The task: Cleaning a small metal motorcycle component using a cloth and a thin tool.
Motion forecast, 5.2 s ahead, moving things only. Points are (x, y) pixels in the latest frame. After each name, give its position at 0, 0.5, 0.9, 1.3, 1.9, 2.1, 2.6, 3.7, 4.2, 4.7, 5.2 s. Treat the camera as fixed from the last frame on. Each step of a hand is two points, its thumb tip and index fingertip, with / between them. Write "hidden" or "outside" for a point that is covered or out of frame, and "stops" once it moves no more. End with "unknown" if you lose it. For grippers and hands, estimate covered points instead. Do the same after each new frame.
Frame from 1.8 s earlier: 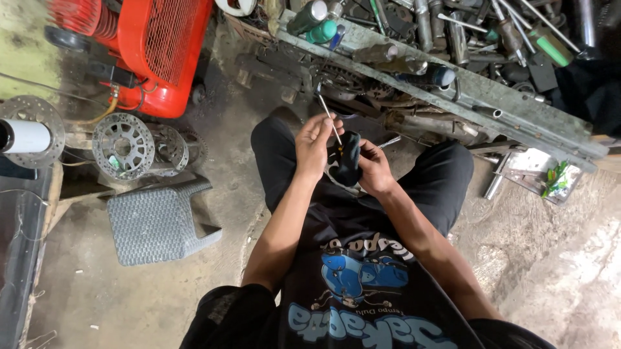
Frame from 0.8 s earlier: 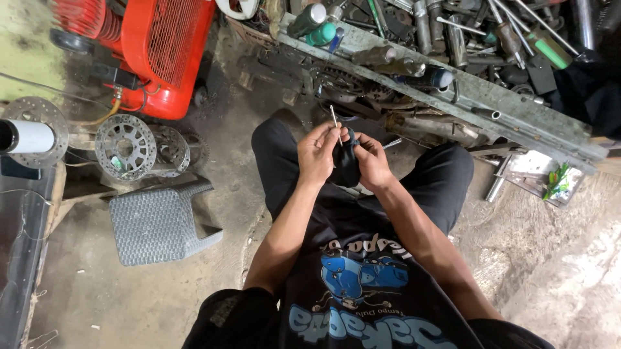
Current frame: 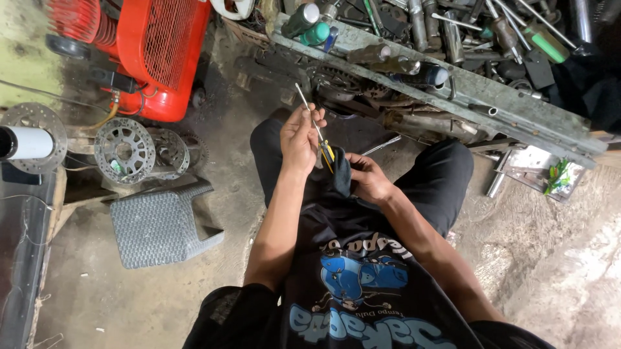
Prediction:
yellow and black handled screwdriver: (317, 130) (335, 133) (335, 134) (334, 134) (319, 123) (314, 121) (332, 128) (323, 122) (321, 121) (338, 129) (343, 131)
dark blue-gray cloth: (341, 173) (340, 162) (340, 161) (340, 162) (340, 165) (337, 168) (338, 158) (344, 151) (337, 166) (343, 152) (347, 154)
left hand: (307, 111)/(316, 105) (332, 120)/(340, 115) (332, 121)/(339, 115) (330, 120)/(337, 117) (310, 103)/(319, 97) (301, 99)/(310, 94) (324, 112)/(333, 109) (314, 103)/(321, 99) (310, 102)/(320, 98) (332, 114)/(340, 111) (339, 118)/(346, 113)
right hand: (343, 169)/(336, 162) (343, 149)/(338, 146) (346, 144)/(338, 138) (345, 143)/(337, 137) (343, 156)/(339, 151) (343, 162)/(337, 154) (344, 143)/(337, 141) (352, 145)/(348, 136) (343, 158)/(336, 149) (347, 143)/(343, 134) (354, 139)/(351, 127)

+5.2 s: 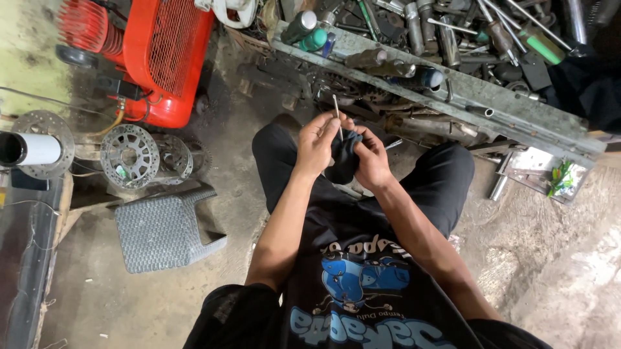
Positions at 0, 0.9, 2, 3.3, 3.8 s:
yellow and black handled screwdriver: (342, 135) (333, 132) (320, 128) (322, 128) (312, 116)
dark blue-gray cloth: (345, 157) (351, 145) (337, 165) (336, 138) (334, 159)
left hand: (337, 121)/(344, 117) (324, 117)/(330, 112) (309, 110)/(317, 102) (315, 111)/(321, 108) (301, 97)/(309, 93)
right hand: (352, 142)/(349, 131) (348, 150)/(352, 140) (341, 156)/(334, 148) (333, 142)/(338, 134) (339, 154)/(333, 146)

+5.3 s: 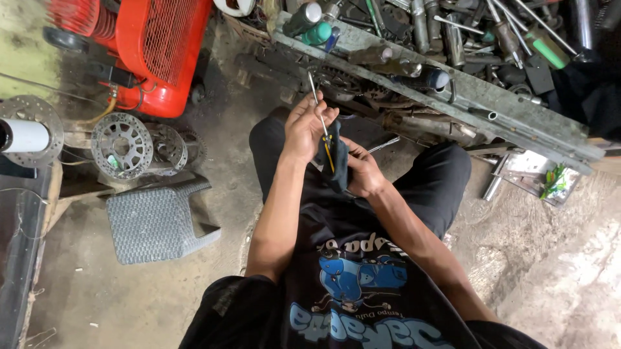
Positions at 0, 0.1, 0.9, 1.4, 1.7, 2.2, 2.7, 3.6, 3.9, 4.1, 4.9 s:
yellow and black handled screwdriver: (323, 124) (320, 125) (350, 121) (357, 120) (351, 131) (367, 142) (330, 132) (335, 152) (344, 158) (346, 156) (350, 154)
dark blue-gray cloth: (337, 160) (337, 163) (348, 152) (359, 144) (362, 139) (359, 140) (341, 155) (348, 148) (352, 149) (351, 157) (358, 154)
left hand: (313, 102)/(323, 97) (309, 100)/(316, 93) (333, 118)/(338, 114) (342, 146)/(342, 140) (354, 160)/(349, 152) (346, 163)/(346, 155) (316, 153)/(315, 150) (327, 150)/(328, 149) (330, 148)/(332, 149) (323, 145)/(330, 143) (341, 154)/(340, 144)
right hand: (341, 153)/(331, 139) (341, 157)/(331, 143) (354, 140)/(348, 130) (365, 132)/(367, 126) (361, 137)/(368, 132) (371, 142)/(357, 147) (355, 175)/(352, 159) (351, 170)/(353, 167) (349, 163)/(352, 155) (352, 165)/(358, 161) (352, 163)/(353, 158)

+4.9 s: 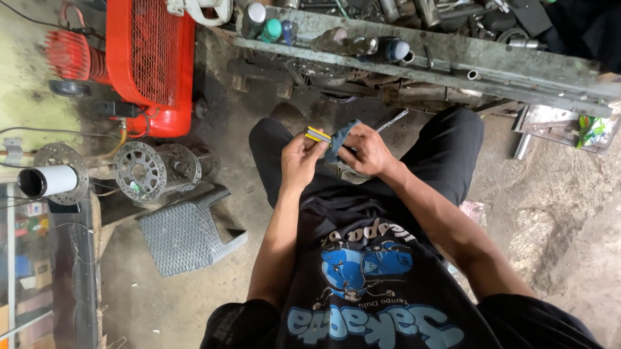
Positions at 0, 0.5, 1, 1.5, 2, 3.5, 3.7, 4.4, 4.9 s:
yellow and black handled screwdriver: (334, 142) (336, 137) (329, 131) (341, 136) (310, 130) (296, 129) (279, 126) (350, 131) (189, 162)
dark blue-gray cloth: (341, 141) (346, 135) (346, 135) (344, 139) (344, 145) (339, 154) (345, 153) (364, 132) (340, 163)
left hand: (324, 144)/(322, 133) (322, 134)/(322, 129) (310, 128)/(311, 119) (328, 135)/(328, 122) (287, 125)/(285, 112) (315, 138)/(318, 133) (294, 137)/(299, 131) (351, 140)/(354, 135) (209, 167)/(212, 160)
right hand: (337, 151)/(337, 145) (345, 145)/(342, 136) (346, 145)/(348, 142) (343, 146)/(339, 140) (342, 151)/(341, 149) (336, 158)/(330, 151) (345, 156)/(339, 156) (356, 147)/(352, 134) (376, 142)/(374, 135)

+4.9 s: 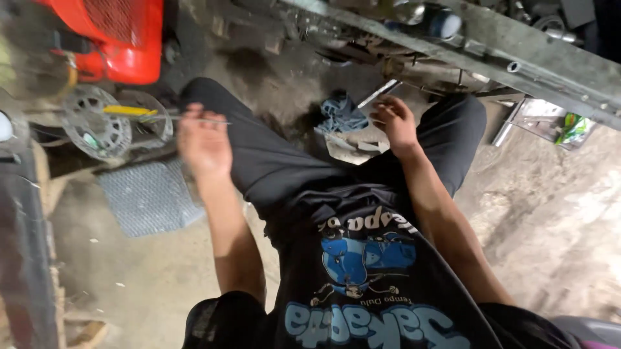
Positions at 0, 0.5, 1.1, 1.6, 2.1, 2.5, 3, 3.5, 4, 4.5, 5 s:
yellow and black handled screwdriver: (169, 116) (198, 151) (201, 172) (201, 153) (202, 131) (193, 115) (195, 127) (310, 113) (328, 105) (346, 112) (356, 120)
dark blue-gray cloth: (341, 114) (341, 114) (341, 114) (328, 110) (385, 111) (362, 115) (350, 90) (365, 115) (365, 144) (378, 126) (371, 132)
left hand: (193, 124)/(197, 116) (213, 148)/(217, 140) (223, 171)/(227, 169) unknown
right hand: (381, 109)/(379, 100) (360, 164)/(359, 160) (348, 150)/(353, 148) (293, 75)/(294, 83) (408, 123)/(408, 126) (398, 121)/(400, 117) (381, 102)/(383, 100) (366, 118)/(369, 108) (379, 109)/(361, 116) (379, 123)/(369, 122) (364, 127)/(354, 132)

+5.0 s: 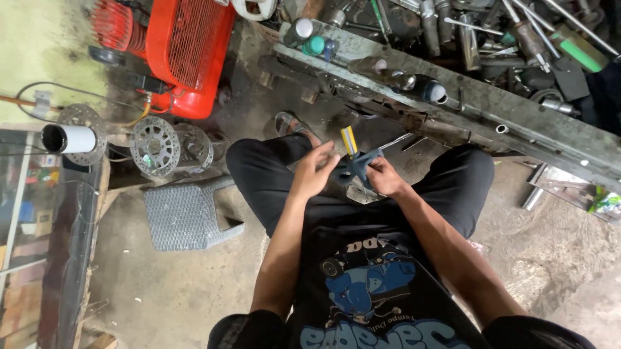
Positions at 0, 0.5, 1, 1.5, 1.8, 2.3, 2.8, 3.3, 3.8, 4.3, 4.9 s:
yellow and black handled screwdriver: (354, 159) (346, 159) (349, 161) (335, 158) (349, 162) (345, 163) (321, 151) (320, 148) (308, 149) (333, 150) (354, 160)
dark blue-gray cloth: (360, 168) (365, 159) (362, 163) (367, 163) (358, 163) (356, 165) (364, 167) (359, 169) (352, 171) (373, 153) (357, 162)
left hand: (340, 159)/(335, 147) (341, 150)/(335, 151) (342, 153)/(341, 145) (320, 150)/(318, 154) (336, 154)/(334, 148) (333, 152)/(334, 143) (299, 139)/(298, 146) (330, 153)/(336, 155) (321, 154)/(327, 155) (332, 164)/(334, 164) (344, 178)/(347, 189)
right hand: (360, 166)/(352, 169) (355, 170)/(349, 167) (353, 168)/(350, 165) (355, 174)/(353, 170) (355, 169)/(351, 165) (352, 165)/(347, 166) (357, 170)/(352, 172) (355, 179)/(344, 167) (352, 175)/(349, 170) (381, 143)/(361, 150) (359, 162)/(352, 161)

